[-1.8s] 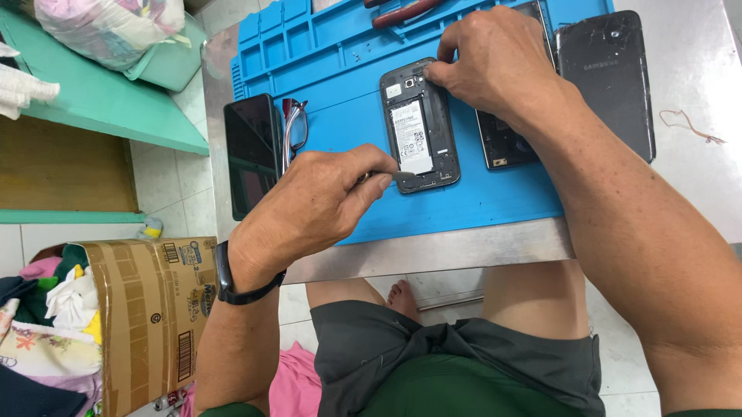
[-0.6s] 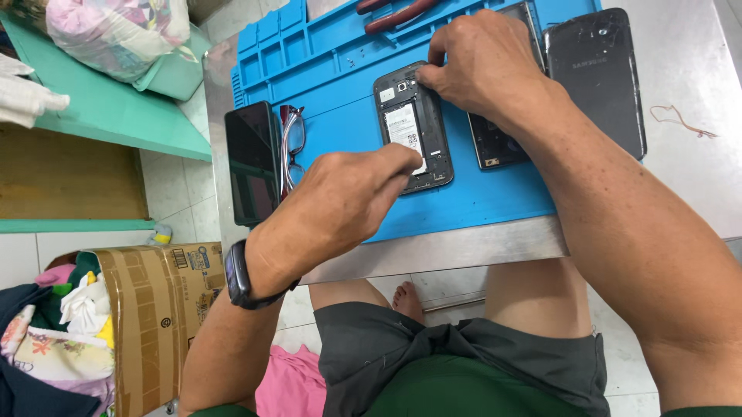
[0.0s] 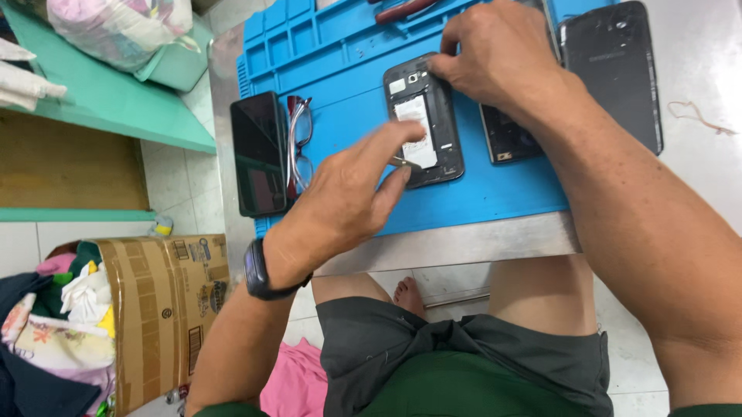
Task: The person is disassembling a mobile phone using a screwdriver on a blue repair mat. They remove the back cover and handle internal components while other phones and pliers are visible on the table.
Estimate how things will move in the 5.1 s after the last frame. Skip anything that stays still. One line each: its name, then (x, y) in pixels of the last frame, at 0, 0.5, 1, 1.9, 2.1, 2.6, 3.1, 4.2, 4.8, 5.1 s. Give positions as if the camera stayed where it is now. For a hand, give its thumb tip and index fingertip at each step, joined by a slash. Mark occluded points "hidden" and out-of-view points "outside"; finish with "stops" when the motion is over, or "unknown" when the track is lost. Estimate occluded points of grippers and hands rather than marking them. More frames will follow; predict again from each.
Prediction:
brass precision screwdriver: (395, 161) (389, 156) (395, 161) (396, 151) (392, 160) (387, 161) (375, 154) (331, 28) (272, 21) (256, 23)
left hand: (404, 172)/(421, 134) (419, 154)/(407, 126) (404, 173)/(421, 131) (429, 161)/(411, 98) (426, 157)/(416, 120) (410, 163)/(410, 122) (373, 145)/(364, 109) (321, 9)/outside (269, 5)/outside (249, 5)/outside
right hand: (432, 58)/(448, 55) (428, 54)/(449, 53) (429, 55)/(449, 55) (431, 54)/(451, 59) (428, 54)/(450, 57) (430, 52)/(451, 56) (431, 52)/(452, 52) (361, 40)/(358, 32) (361, 22)/(374, 38) (358, 23)/(364, 20)

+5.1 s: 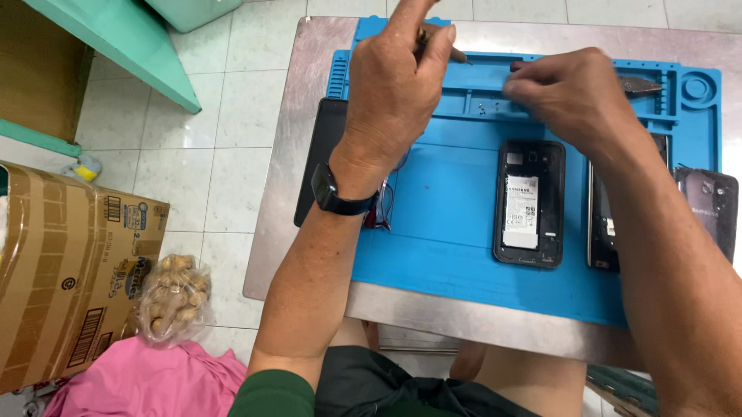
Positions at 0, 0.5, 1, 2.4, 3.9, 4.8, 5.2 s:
brass precision screwdriver: (445, 49) (487, 243) (503, 255) hidden hidden hidden hidden
left hand: (449, 29)/outside (495, 241)/(504, 200) (505, 251)/(516, 216) (540, 228)/(529, 224) (537, 232)/(554, 185) (516, 242)/(558, 204) (531, 235)/(551, 200)
right hand: (506, 85)/(504, 82) (554, 140)/(561, 147) (543, 139)/(551, 142) (547, 138)/(554, 140) (554, 138)/(559, 140) (548, 137)/(556, 139) (548, 137)/(555, 141)

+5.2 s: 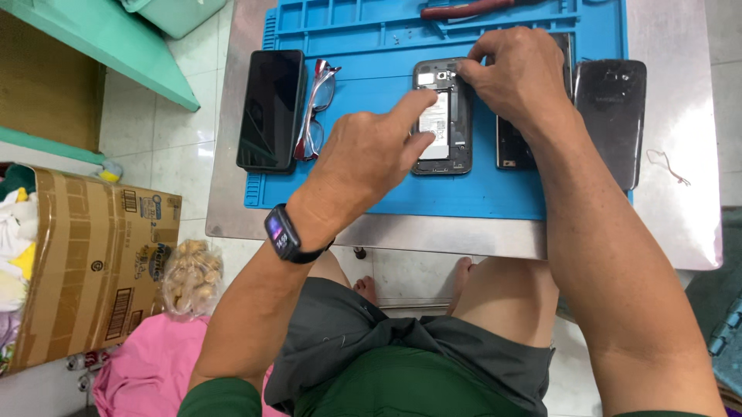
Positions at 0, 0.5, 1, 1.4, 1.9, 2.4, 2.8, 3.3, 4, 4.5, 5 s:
brass precision screwdriver: hidden (408, 137) (408, 142) (398, 139) (404, 138) (398, 147) (396, 143) (390, 138) (390, 144) (377, 14) (364, 3)
left hand: (427, 140)/(430, 100) (417, 149)/(439, 85) (414, 146)/(434, 105) (422, 142)/(421, 99) (420, 155)/(429, 89) (424, 152)/(425, 101) (417, 154)/(425, 100) (412, 136)/(411, 104) (412, 139)/(414, 111) outside outside
right hand: (461, 59)/(472, 63) (460, 60)/(471, 63) (457, 60)/(471, 65) (457, 58)/(471, 64) (459, 61)/(471, 67) (461, 59)/(473, 65) (460, 59)/(473, 62) (460, 60)/(473, 66) (459, 59)/(472, 65) (463, 59)/(473, 65) (401, 34)/(401, 12)

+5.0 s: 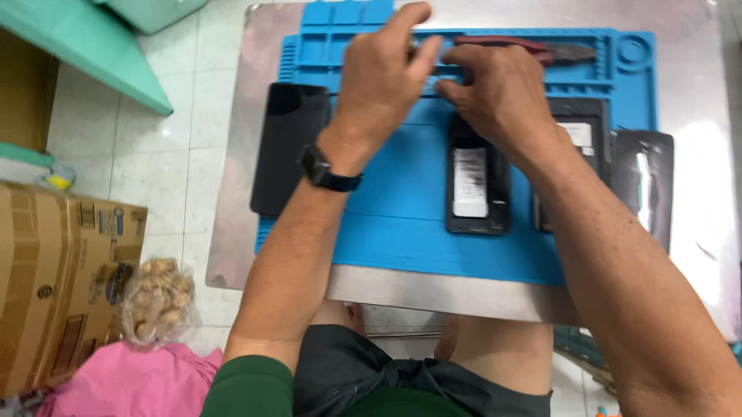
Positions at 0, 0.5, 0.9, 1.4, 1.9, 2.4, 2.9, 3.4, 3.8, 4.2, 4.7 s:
brass precision screwdriver: (417, 51) (422, 44) (394, 28) (396, 25) (424, 10) (433, 112) (432, 118) (432, 120) (442, 124) hidden hidden
left hand: (439, 38)/(435, 15) (439, 25)/outside (412, 10)/(406, 7) (394, 5)/(395, 29) (405, 19)/outside (439, 102)/(434, 120) (436, 108)/(437, 123) (433, 107)/(434, 122) (445, 113)/(437, 122) (445, 113)/(449, 135) (472, 97)/(459, 113)
right hand: (441, 81)/(443, 58) (461, 71)/(452, 82) (472, 62)/(460, 56) unknown

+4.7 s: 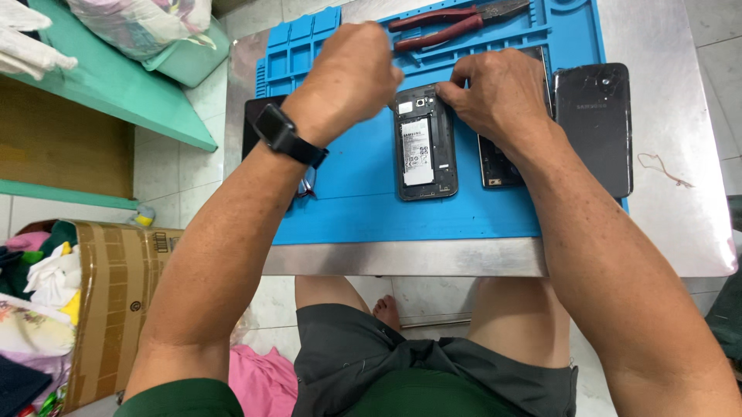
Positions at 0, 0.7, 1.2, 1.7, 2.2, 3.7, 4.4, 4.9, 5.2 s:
brass precision screwdriver: hidden hidden (384, 101) (382, 103) (387, 103) (377, 84) (372, 109) (381, 108) (382, 106)
left hand: (392, 75)/(380, 92) (391, 87)/(404, 63) (397, 70)/(386, 41) (384, 93)/(397, 55) (395, 85)/(396, 46) (391, 82)/(389, 43) (366, 109)/(383, 71) (385, 106)/(360, 101) (376, 114)/(354, 120)

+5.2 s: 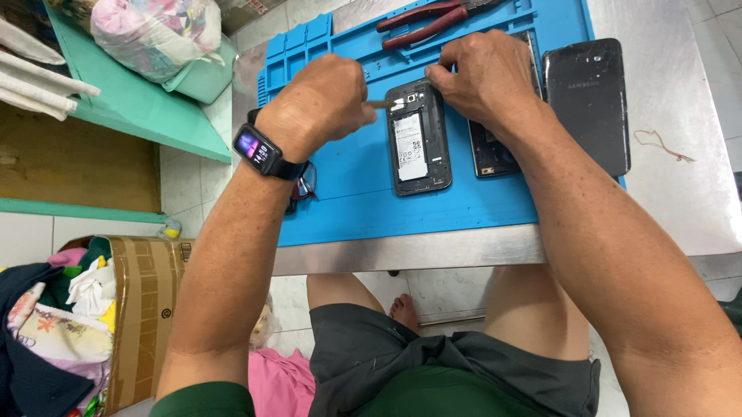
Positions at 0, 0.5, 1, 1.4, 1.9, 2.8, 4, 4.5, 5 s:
brass precision screwdriver: (373, 104) (368, 109) (373, 97) (361, 88) (366, 87) (369, 87) (370, 85) (343, 43) (328, 45)
left hand: (369, 113)/(347, 121) (349, 108)/(337, 127) (377, 98)/(367, 108) (368, 86)/(372, 84) (375, 87)/(377, 90) (376, 86)/(379, 90) (376, 85)/(380, 87) (349, 40)/(352, 41) (340, 41)/(342, 44)
right hand: (434, 63)/(448, 77) (432, 63)/(446, 77) (437, 64)/(451, 80) (432, 64)/(446, 75) (433, 64)/(447, 77) (432, 66)/(446, 76) (431, 67)/(445, 76) (431, 74)/(445, 85) (377, 72)/(371, 49)

